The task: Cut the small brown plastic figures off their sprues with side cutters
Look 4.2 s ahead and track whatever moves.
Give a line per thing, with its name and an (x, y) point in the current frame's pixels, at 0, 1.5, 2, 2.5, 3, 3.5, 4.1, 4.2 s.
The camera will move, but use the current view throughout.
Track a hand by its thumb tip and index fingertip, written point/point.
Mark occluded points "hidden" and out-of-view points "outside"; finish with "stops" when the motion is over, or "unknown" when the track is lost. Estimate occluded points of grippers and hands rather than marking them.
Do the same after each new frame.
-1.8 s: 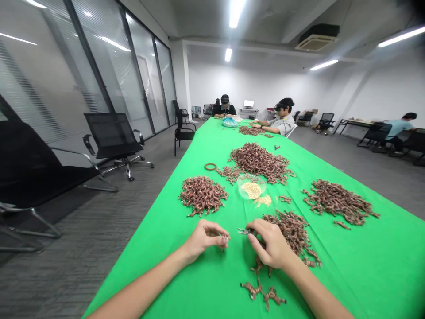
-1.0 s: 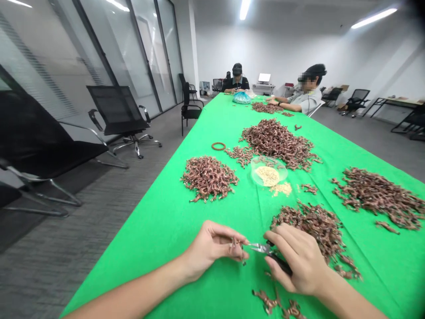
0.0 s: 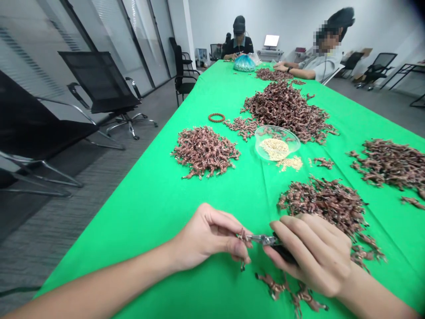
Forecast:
small brown plastic figure: (242, 243) (242, 228) (241, 228) (240, 231) (245, 238) (249, 229) (241, 225) (241, 225)
left hand: (251, 253)/(252, 244) (254, 249)/(241, 227) (257, 250)/(252, 221) (258, 251)/(252, 223) (251, 235)/(254, 224) (251, 248)/(254, 232) (253, 248)/(249, 230) (253, 248)/(249, 230)
right hand: (267, 247)/(272, 229) (273, 246)/(273, 230) (271, 247)/(271, 231) (265, 246)/(267, 232) (268, 244)/(269, 231) (271, 247)/(270, 238) (266, 245)/(266, 246) (265, 244)/(266, 247)

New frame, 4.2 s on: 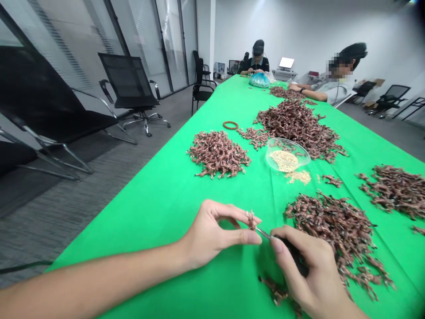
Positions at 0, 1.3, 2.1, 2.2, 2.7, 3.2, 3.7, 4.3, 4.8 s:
side cutters with black handles: (277, 241) (276, 238) (279, 236) (282, 236) (290, 234) (373, 208) (348, 208) (314, 227) (286, 240)
small brown plastic figure: (252, 222) (251, 221) (244, 208) (240, 198) hidden hidden hidden hidden hidden
small brown plastic figure: (274, 290) (274, 290) (274, 290) (274, 290) (274, 290) (274, 290) (270, 279) (248, 228) (244, 221)
left hand: (262, 245)/(258, 228) (262, 238)/(260, 229) (254, 221)/(251, 214) (248, 208)/(245, 202) (233, 101)/(231, 97) (293, 262)/(283, 239) (277, 307)/(273, 279) (263, 247)/(255, 232) (259, 236)/(256, 230)
right hand: (272, 245)/(273, 248) (273, 244)/(273, 248) (276, 241)/(274, 240) (280, 241)/(277, 239) (286, 237)/(281, 238) (385, 214)/(355, 204) (351, 213)/(335, 203) (312, 236)/(303, 222) (283, 248)/(281, 234)

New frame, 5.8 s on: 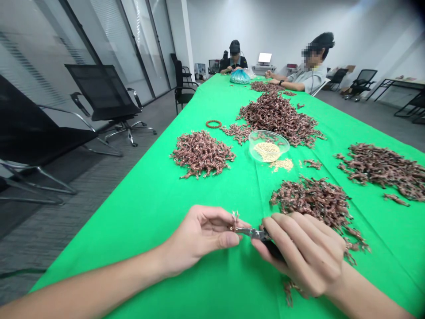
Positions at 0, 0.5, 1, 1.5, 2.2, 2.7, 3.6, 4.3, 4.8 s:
side cutters with black handles: (262, 235) (262, 236) (261, 233) (265, 225) (264, 223) (263, 225) (260, 227) stops
small brown plastic figure: (234, 223) (238, 223) (238, 222) (233, 222) (229, 208) (229, 209) (232, 218) stops
left hand: (242, 242)/(243, 229) (241, 243)/(242, 232) (241, 241)/(244, 227) (241, 236)/(238, 226) (229, 203)/(240, 213) (236, 216)/(235, 210) (240, 225)/(238, 218) (237, 234)/(241, 222) (239, 236)/(238, 221)
right hand: (257, 243)/(264, 227) (257, 241)/(267, 227) (258, 239)/(255, 229) (261, 231)/(258, 224) (262, 227)/(260, 221) (259, 230)/(259, 220) (254, 231)/(260, 218) stops

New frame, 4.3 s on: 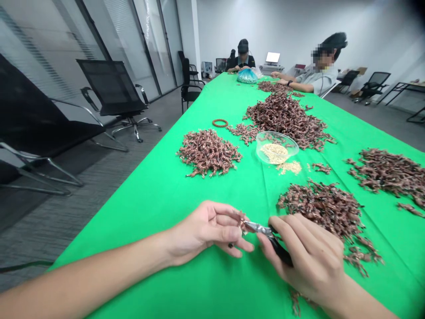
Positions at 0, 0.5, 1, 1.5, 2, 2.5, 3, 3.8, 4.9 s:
side cutters with black handles: (269, 232) (268, 231) (268, 234) (266, 236) (265, 232) (267, 233) (265, 235) (267, 235) (280, 218)
small brown plastic figure: (241, 224) (239, 222) (239, 226) (240, 227) (241, 226) (240, 223) (240, 222) (240, 227) (224, 191)
left hand: (246, 237)/(249, 225) (248, 240)/(246, 224) (247, 245)/(242, 224) (249, 249)/(245, 228) (252, 252)/(246, 227) (249, 241)/(245, 225) (247, 237)/(243, 228) (252, 250)/(245, 230) (232, 197)/(228, 190)
right hand: (261, 236)/(270, 225) (262, 236)/(269, 222) (261, 239)/(271, 226) (261, 239)/(270, 229) (262, 235)/(265, 243) (263, 239)/(270, 229) (264, 238)/(270, 232) (262, 238)/(263, 231) (273, 223)/(274, 220)

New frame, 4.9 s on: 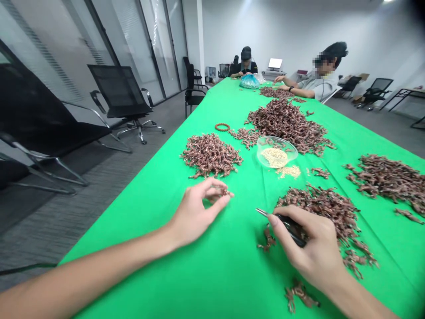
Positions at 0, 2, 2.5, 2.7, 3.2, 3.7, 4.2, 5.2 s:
side cutters with black handles: (277, 219) (284, 210) (288, 211) (289, 210) (297, 203) (294, 212) (285, 214) (271, 237)
small brown plastic figure: (267, 239) (267, 239) (267, 239) (267, 239) (267, 239) (264, 242) (258, 239) (241, 230)
right hand: (271, 223)/(271, 221) (282, 213)/(280, 211) (282, 212)/(280, 211) (282, 212)/(281, 211) (291, 205)/(287, 209) (287, 212)/(285, 213) (278, 223)/(277, 211) (268, 245)/(271, 225)

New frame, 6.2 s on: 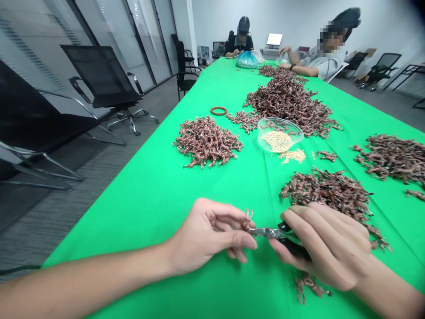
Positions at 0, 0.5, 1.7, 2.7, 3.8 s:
side cutters with black handles: (279, 233) (279, 233) (270, 229) (272, 224) (271, 224)
small brown plastic figure: (248, 224) (248, 225) (241, 214) stops
left hand: (259, 249)/(253, 233) (259, 250)/(254, 231) (255, 240)/(252, 223) (257, 236)/(257, 227) (256, 236)/(258, 229)
right hand: (271, 240)/(281, 222) (272, 238)/(280, 226) (264, 235)/(267, 236) (267, 231)/(267, 222) (267, 231)/(265, 223)

